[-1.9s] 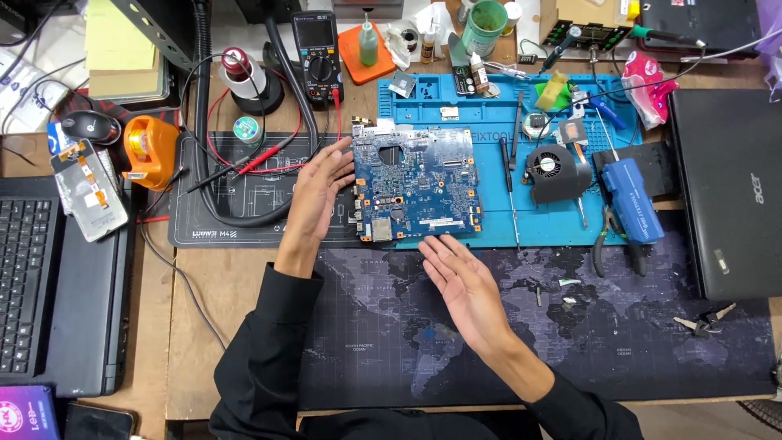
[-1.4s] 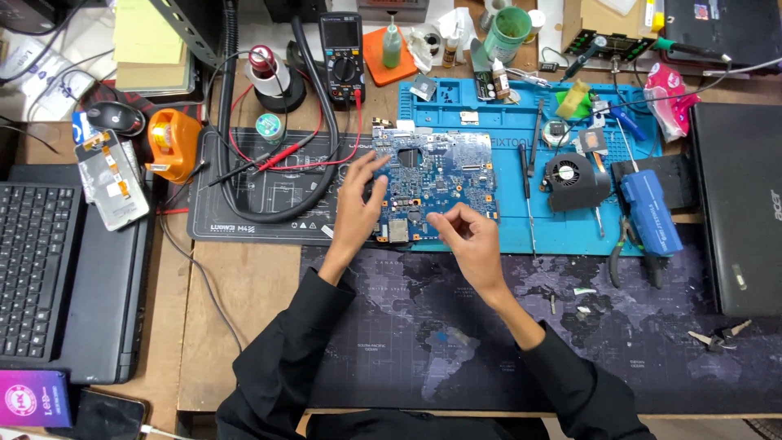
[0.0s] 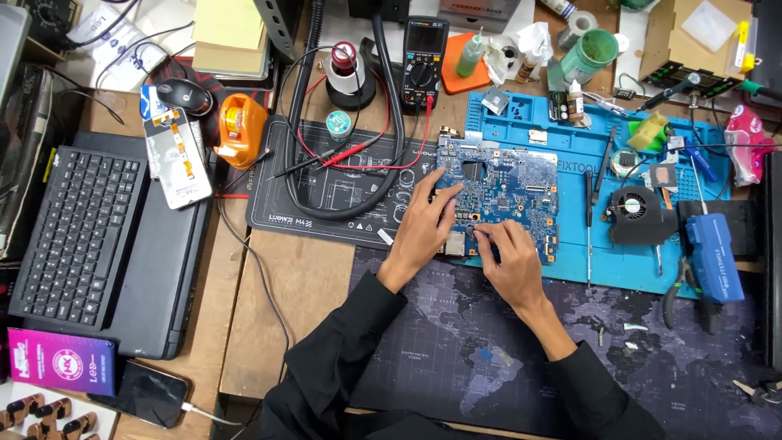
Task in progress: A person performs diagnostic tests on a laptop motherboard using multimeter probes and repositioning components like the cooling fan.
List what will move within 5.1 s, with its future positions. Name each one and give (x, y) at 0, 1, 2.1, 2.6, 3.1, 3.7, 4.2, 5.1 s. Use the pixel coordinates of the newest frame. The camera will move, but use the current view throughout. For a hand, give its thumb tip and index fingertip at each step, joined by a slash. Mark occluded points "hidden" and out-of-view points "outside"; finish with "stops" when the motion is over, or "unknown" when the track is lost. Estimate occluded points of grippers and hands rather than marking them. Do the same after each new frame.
red multimeter probe: (343, 154) (343, 154) (346, 140) (423, 157) (471, 182) (499, 209) (522, 208) (519, 210)
black multimeter probe: (303, 164) hidden hidden (249, 180) (385, 192) (437, 208) (420, 190) (419, 191)
left hand: (453, 202)/(461, 186) (342, 165)/(335, 153) (299, 168)/(304, 148) (253, 183)/(249, 149) (367, 184)/(363, 179) (449, 214)/(428, 197) (419, 188)/(412, 180) (422, 192)/(413, 181)
right hand: (478, 234)/(477, 230) (478, 233)/(476, 231) (332, 145)/(320, 137) (415, 160)/(390, 142) (480, 165)/(464, 152) (497, 216)/(499, 202) (526, 210)/(527, 196) (527, 209)/(529, 196)

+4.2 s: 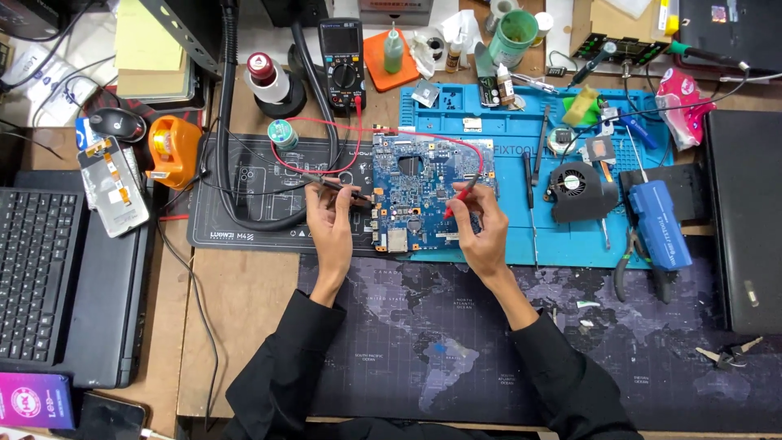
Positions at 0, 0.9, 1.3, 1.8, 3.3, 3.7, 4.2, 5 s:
red multimeter probe: (461, 197) (460, 200) (458, 200) (459, 201) (458, 202) (463, 189) (466, 175) (464, 162)
black multimeter probe: (345, 191) (345, 192) (346, 195) (346, 192) (346, 193) (347, 172) (352, 158) (356, 164)
left hand: (344, 189)/(337, 182) (350, 192)/(339, 183) (356, 196)/(347, 186) (357, 197)/(348, 186) (357, 197)/(350, 187) (364, 176)/(353, 166) (362, 159)/(356, 148) (369, 174)/(365, 160)
right hand: (455, 199)/(455, 185) (457, 198)/(457, 184) (455, 197)/(456, 184) (455, 199)/(456, 185) (454, 199)/(454, 185) (464, 180)/(461, 167) (466, 164)/(462, 151) (465, 157)/(465, 151)

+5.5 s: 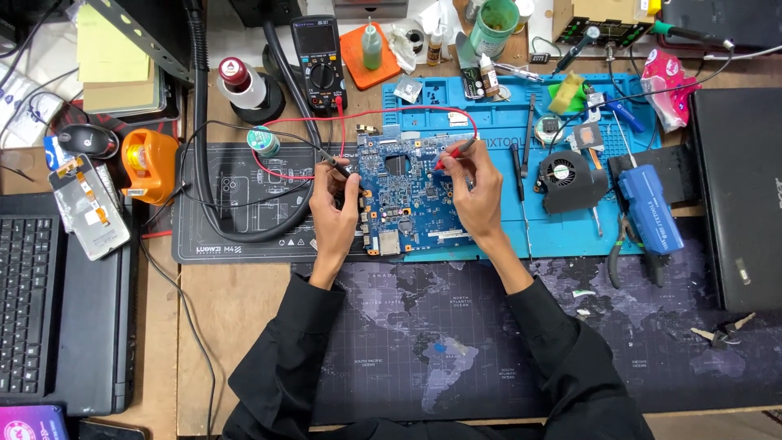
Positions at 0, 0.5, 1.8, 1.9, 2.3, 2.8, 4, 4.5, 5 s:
red multimeter probe: (450, 156) (433, 159) (428, 157) (427, 157) (368, 178) (314, 199) (254, 194) (261, 199) (267, 203)
black multimeter probe: (340, 170) (341, 170) (339, 169) (339, 169) (332, 180) (290, 223) hidden hidden (254, 204)
left hand: (354, 177)/(350, 163) (352, 177)/(349, 165) (349, 179)/(346, 167) (351, 178)/(347, 166) (341, 190)/(341, 176) (300, 222)/(305, 211) (241, 179)/(248, 172) (277, 190)/(260, 164) (385, 171)/(388, 157)
right hand: (449, 155)/(447, 150) (423, 168)/(421, 165) (413, 166)/(413, 160) (413, 166)/(412, 158) (368, 188)/(351, 169) (289, 207)/(302, 214) (310, 247)/(309, 241) (332, 236)/(328, 230) (471, 105)/(472, 101)

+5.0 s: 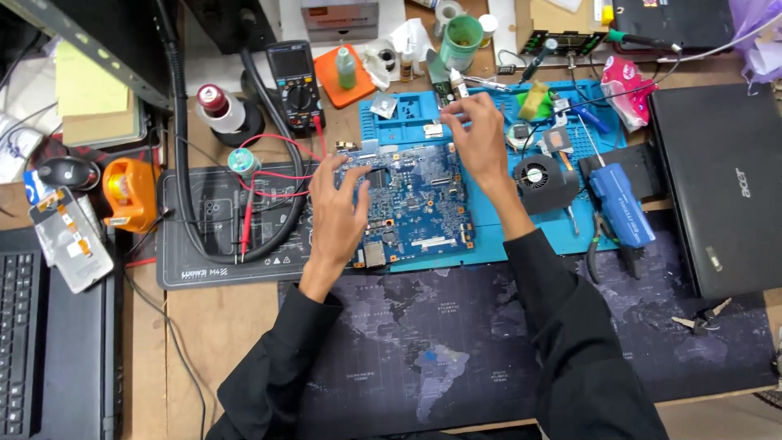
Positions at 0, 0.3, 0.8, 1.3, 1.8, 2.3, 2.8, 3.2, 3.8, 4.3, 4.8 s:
blue laptop motherboard: (406, 204) (406, 204) (406, 204) (407, 206) (416, 211) (399, 213) (410, 221) (409, 217) (401, 203) (397, 210) (398, 210)
left hand: (364, 184)/(367, 170) (379, 175)/(383, 164) (349, 197)/(351, 186) (352, 211)/(345, 196) (363, 221)/(353, 199) (337, 213)/(330, 194) (353, 222)/(347, 200) (357, 221)/(346, 200) (345, 210)/(336, 186) (337, 216)/(335, 198) (342, 216)/(339, 198)
right hand: (444, 116)/(444, 112) (433, 100)/(430, 101) (460, 128)/(448, 126) (460, 184)/(468, 171) (475, 201)/(479, 184) (489, 204)/(476, 186) (485, 217)/(475, 203) (473, 208)/(472, 193) (460, 185)/(461, 171) (453, 188)/(458, 177) (466, 196)/(462, 178)

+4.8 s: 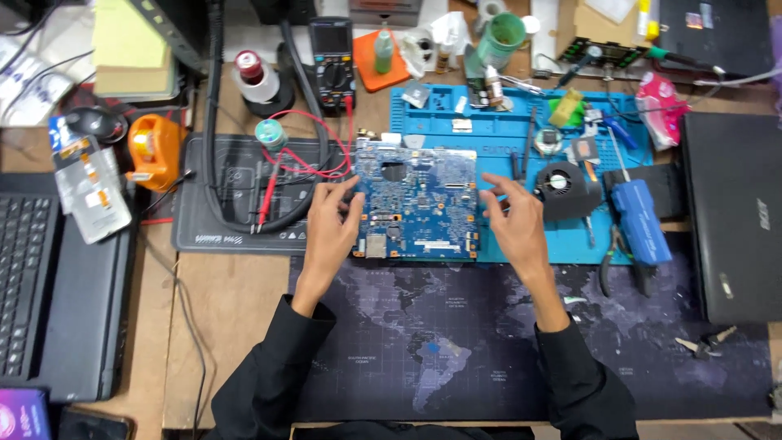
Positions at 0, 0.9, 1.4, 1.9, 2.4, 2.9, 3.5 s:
black cooling fan with heatsink: (566, 189) (583, 187) (715, 200) (737, 212) stops
blue soldering gun: (639, 221) (639, 221) (639, 221) (639, 221) (666, 210) (662, 213) (651, 213)
flat black cover plate: (651, 192) (651, 192) (651, 192) (651, 192) (633, 190) (632, 190) (576, 186)
left hand: (360, 198)/(359, 180) (510, 207)/(523, 198) (585, 217)/(596, 208) (620, 215)/(627, 205) (625, 216)/(627, 175) (620, 226)/(634, 178) (555, 222)/(558, 188)
right hand: (485, 193)/(482, 175) (556, 198)/(606, 162) (683, 204)/(741, 183) (699, 204)/(742, 188) (672, 214)/(701, 193) (678, 216)/(697, 199) (648, 214)/(684, 194)

